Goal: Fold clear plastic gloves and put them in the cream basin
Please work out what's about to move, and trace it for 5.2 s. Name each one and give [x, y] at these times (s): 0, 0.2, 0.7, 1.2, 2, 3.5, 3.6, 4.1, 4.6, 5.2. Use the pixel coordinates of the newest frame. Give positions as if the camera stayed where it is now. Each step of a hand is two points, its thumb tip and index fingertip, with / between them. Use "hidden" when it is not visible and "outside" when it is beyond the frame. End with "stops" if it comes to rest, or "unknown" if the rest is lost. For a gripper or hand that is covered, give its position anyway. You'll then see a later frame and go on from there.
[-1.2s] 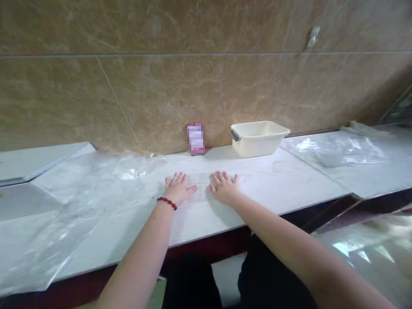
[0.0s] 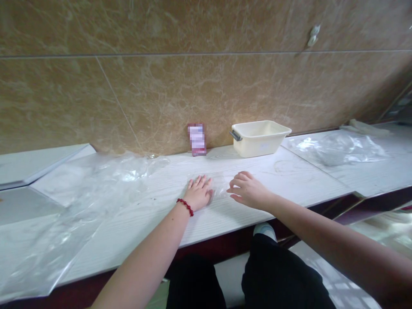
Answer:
clear plastic glove: [218, 189] [219, 190] [219, 185] [208, 176] [200, 179] [206, 176] stops
right hand: [233, 196]/[229, 193] [233, 198]/[228, 195] [230, 187]/[227, 188] [234, 156]/[223, 163] [208, 173]/[206, 173] [215, 165]/[215, 165] stops

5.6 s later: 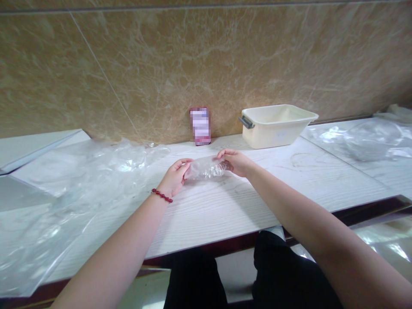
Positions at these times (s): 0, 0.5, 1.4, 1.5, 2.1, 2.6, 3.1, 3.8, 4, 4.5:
clear plastic glove: [207, 168] [205, 163] [206, 166] [206, 168] [209, 172] [205, 176] [197, 177] [204, 162] stops
left hand: [192, 164]/[192, 161] [196, 167]/[192, 157] [199, 173]/[195, 160] [198, 173]/[196, 160] [198, 174]/[200, 165] [200, 176]/[201, 168] [202, 181]/[202, 168] [198, 172]/[194, 154] [199, 171]/[193, 152] [203, 174]/[195, 152]
right hand: [220, 158]/[220, 157] [216, 158]/[216, 154] [216, 162]/[217, 155] [216, 164]/[216, 158] [219, 166]/[222, 167] [213, 162]/[206, 159] [201, 182]/[201, 169] unknown

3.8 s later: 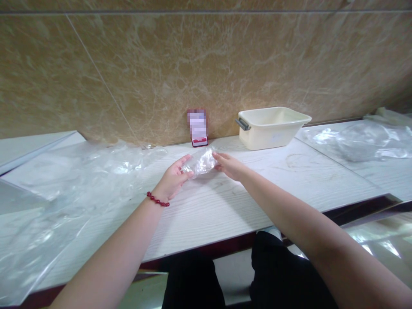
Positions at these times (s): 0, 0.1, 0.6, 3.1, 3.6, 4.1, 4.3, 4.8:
clear plastic glove: [201, 163] [201, 161] [201, 160] [219, 150] [220, 150] [208, 159] [212, 164] [212, 170]

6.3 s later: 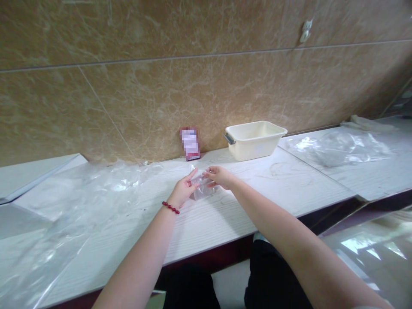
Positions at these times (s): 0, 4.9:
left hand: [201, 184]/[197, 169] [197, 184]/[199, 178]
right hand: [202, 173]/[204, 175] [215, 155]/[214, 158]

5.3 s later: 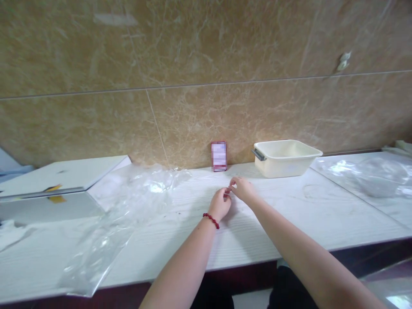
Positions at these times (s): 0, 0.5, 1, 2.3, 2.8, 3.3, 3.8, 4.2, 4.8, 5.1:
clear plastic glove: hidden hidden hidden [143, 186] [142, 180] [142, 178] [137, 173] [174, 170] [215, 203] [220, 208]
left hand: [228, 197]/[232, 191] [221, 192]/[216, 179] [168, 201]/[158, 189] [135, 169]/[132, 172] [135, 163]/[128, 167] [131, 161]/[128, 161] [125, 154]/[124, 154] [163, 146]/[163, 147] [216, 188]/[209, 171] [215, 194]/[214, 189]
right hand: [232, 187]/[231, 186] [233, 187]/[231, 189] [231, 187]/[230, 189] [231, 187]/[230, 189] [231, 187]/[230, 189] [231, 187]/[230, 189] [231, 187]/[230, 189] [231, 184]/[229, 185] [223, 181]/[220, 180] [224, 179]/[224, 181]

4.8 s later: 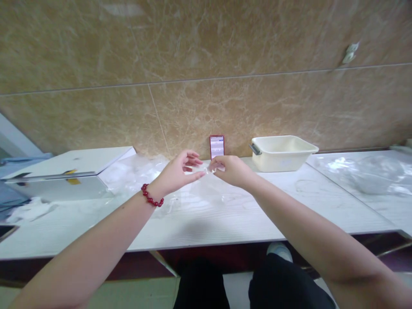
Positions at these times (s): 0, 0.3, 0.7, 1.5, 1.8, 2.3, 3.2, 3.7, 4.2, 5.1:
clear plastic glove: [203, 187] [207, 192] [210, 198] [222, 184] [223, 172] [221, 144] [214, 155] [213, 152] [218, 147] [220, 196]
left hand: [203, 174]/[199, 160] [204, 181]/[204, 176] [198, 183]/[197, 180] [210, 173]/[208, 167] [211, 152]/[214, 155] [211, 138]/[212, 137] [199, 150]/[207, 151] [198, 142]/[202, 143] [200, 153]/[205, 151] [212, 203]/[215, 197]
right hand: [212, 169]/[210, 169] [212, 167]/[212, 170] [226, 166]/[221, 167] [231, 154]/[228, 157] [232, 144]/[234, 146] [233, 131]/[234, 126] [235, 151]/[235, 149] [233, 144]/[230, 143] [233, 148]/[229, 145] [237, 188]/[228, 183]

